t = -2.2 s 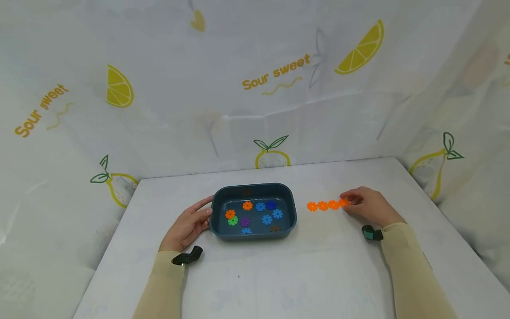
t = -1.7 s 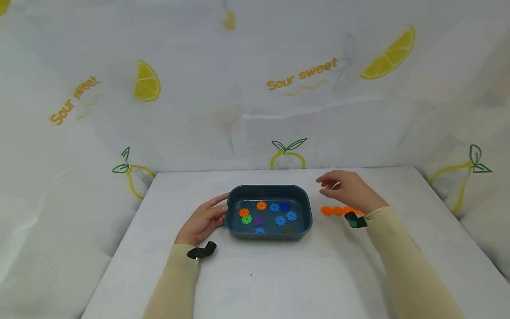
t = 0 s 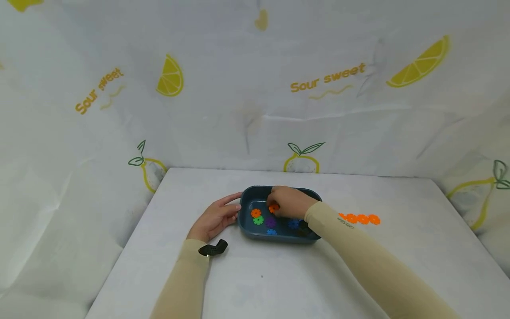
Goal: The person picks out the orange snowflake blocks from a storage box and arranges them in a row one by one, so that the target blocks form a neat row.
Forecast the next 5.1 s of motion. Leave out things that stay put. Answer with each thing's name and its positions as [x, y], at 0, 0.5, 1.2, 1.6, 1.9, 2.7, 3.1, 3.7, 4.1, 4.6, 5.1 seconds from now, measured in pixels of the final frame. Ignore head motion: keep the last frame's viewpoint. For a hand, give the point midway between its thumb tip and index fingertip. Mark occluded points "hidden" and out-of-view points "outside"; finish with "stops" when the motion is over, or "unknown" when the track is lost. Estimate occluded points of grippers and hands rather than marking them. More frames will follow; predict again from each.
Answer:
orange snowflake block: [273, 208] [280, 205] [305, 200] [336, 200] [361, 204] [388, 215] [387, 216] [386, 217] [386, 217] [387, 219] [389, 220]
right hand: [277, 212] [284, 209] [311, 203] [342, 204] [367, 207] [393, 219] [392, 219] [392, 220] [395, 218] [355, 198] [282, 201]

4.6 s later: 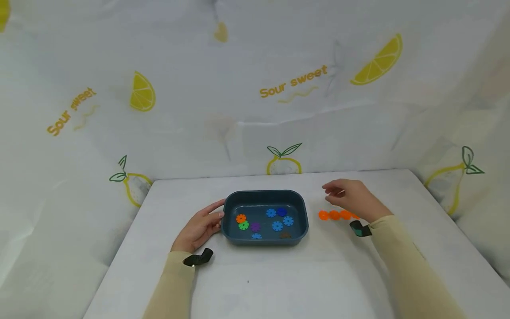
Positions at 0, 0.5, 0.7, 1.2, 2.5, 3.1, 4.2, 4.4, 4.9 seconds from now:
orange snowflake block: [241, 218] [241, 218] [241, 218] [239, 218] [241, 214] [269, 202] [359, 200] [370, 203] [380, 209]
right hand: [331, 195] [261, 204] [249, 210] [242, 221] [244, 218] [272, 206] [363, 203] [375, 206] [386, 211]

